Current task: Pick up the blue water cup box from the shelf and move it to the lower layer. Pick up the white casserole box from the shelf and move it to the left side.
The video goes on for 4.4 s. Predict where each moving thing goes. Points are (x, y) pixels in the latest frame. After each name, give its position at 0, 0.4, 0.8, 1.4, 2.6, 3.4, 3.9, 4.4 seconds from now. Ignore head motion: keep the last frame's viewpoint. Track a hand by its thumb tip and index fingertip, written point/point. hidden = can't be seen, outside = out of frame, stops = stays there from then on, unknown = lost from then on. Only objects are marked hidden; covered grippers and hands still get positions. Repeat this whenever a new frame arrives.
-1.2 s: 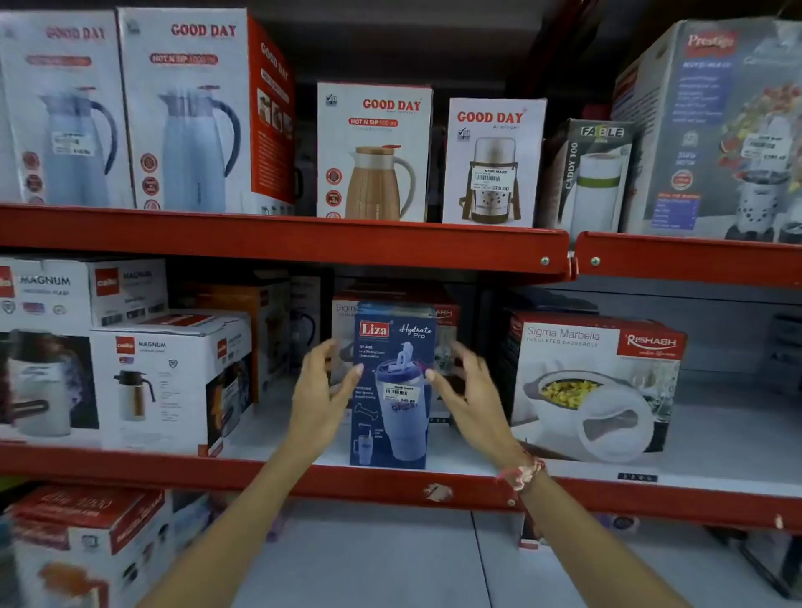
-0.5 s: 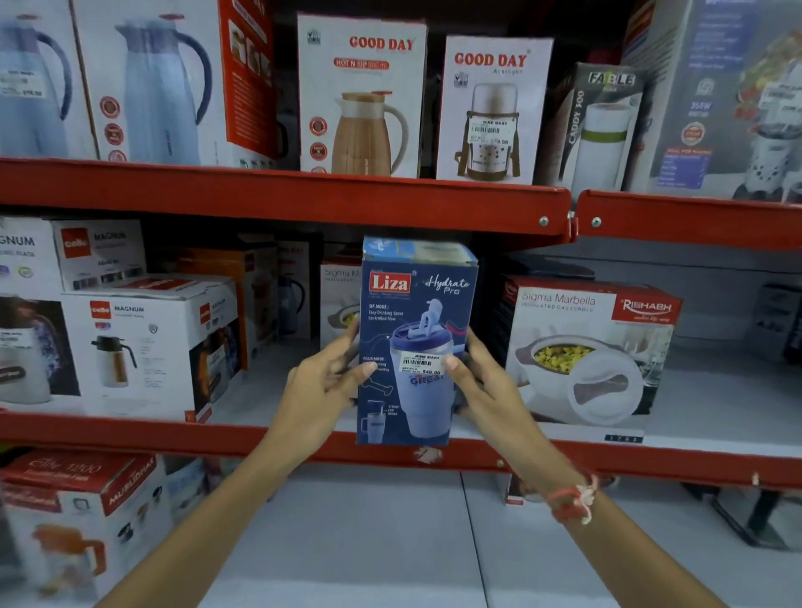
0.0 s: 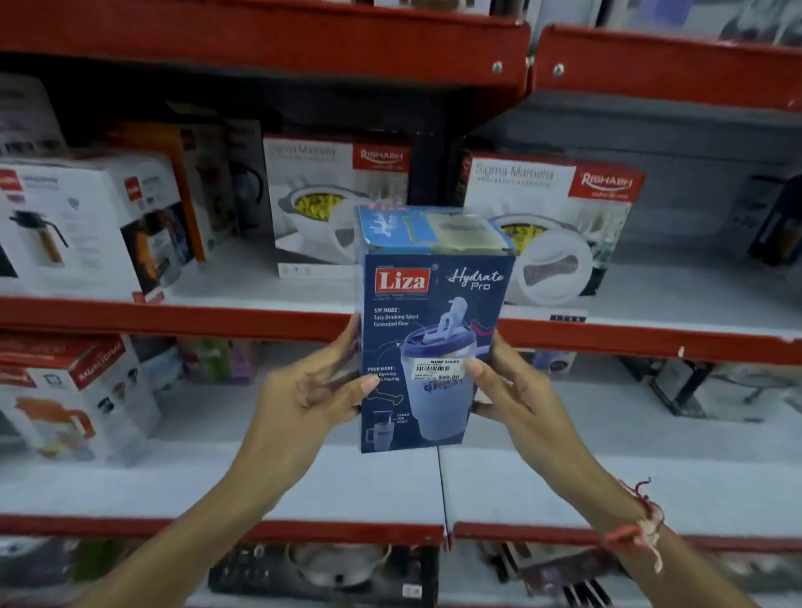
blue Liza water cup box: (426, 336) (431, 437) (422, 444) (420, 421) stops
white Rishabh casserole box: (546, 238) (546, 238) (546, 238) (546, 238) (520, 223) (360, 214) (323, 226) (326, 228)
left hand: (369, 389)/(361, 323) (392, 481)/(380, 434) (392, 473)/(380, 441) (412, 409)/(399, 400) (453, 222)/(443, 188) (280, 221)/(272, 179) (263, 238)/(254, 203) (263, 249)/(253, 209)
right hand: (473, 368)/(460, 324) (465, 459)/(463, 427) (452, 470)/(453, 444) (515, 375)/(506, 364) (602, 231)/(623, 180) (443, 243)/(460, 187) (391, 249)/(407, 203) (395, 255)/(413, 213)

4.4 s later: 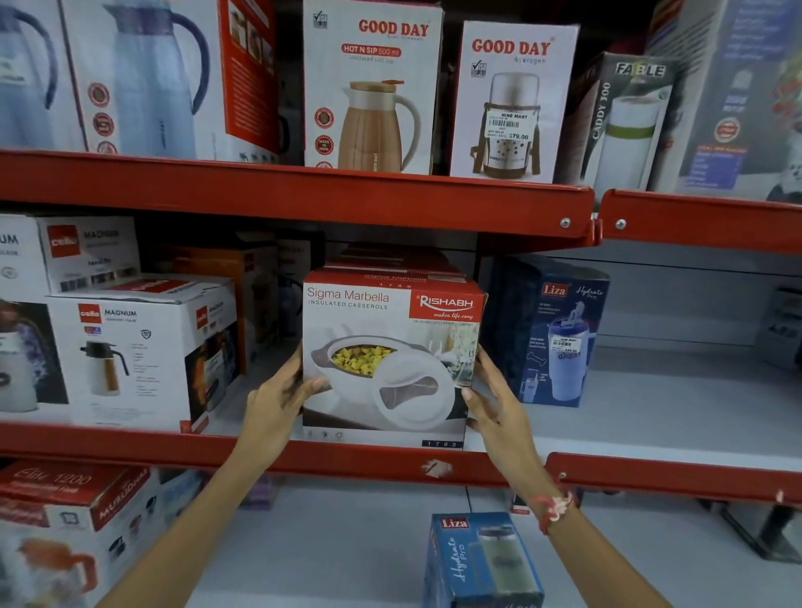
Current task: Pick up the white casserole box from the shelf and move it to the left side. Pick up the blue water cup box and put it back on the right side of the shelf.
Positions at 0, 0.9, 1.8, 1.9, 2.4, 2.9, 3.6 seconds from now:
blue Liza water cup box: (484, 574) outside (611, 442) (615, 445) (639, 359) (617, 366) (600, 370)
left hand: (327, 382)/(318, 339) outside/(440, 575) (569, 436)/(533, 361) (578, 434)/(540, 359) (604, 360)/(577, 306) (596, 367)/(567, 330) (583, 347)/(565, 328)
right hand: (460, 388)/(477, 343) outside/(507, 586) (724, 439)/(665, 368) (731, 440)/(670, 368) (721, 364)/(686, 313) (670, 364)/(651, 333) (646, 345)/(630, 331)

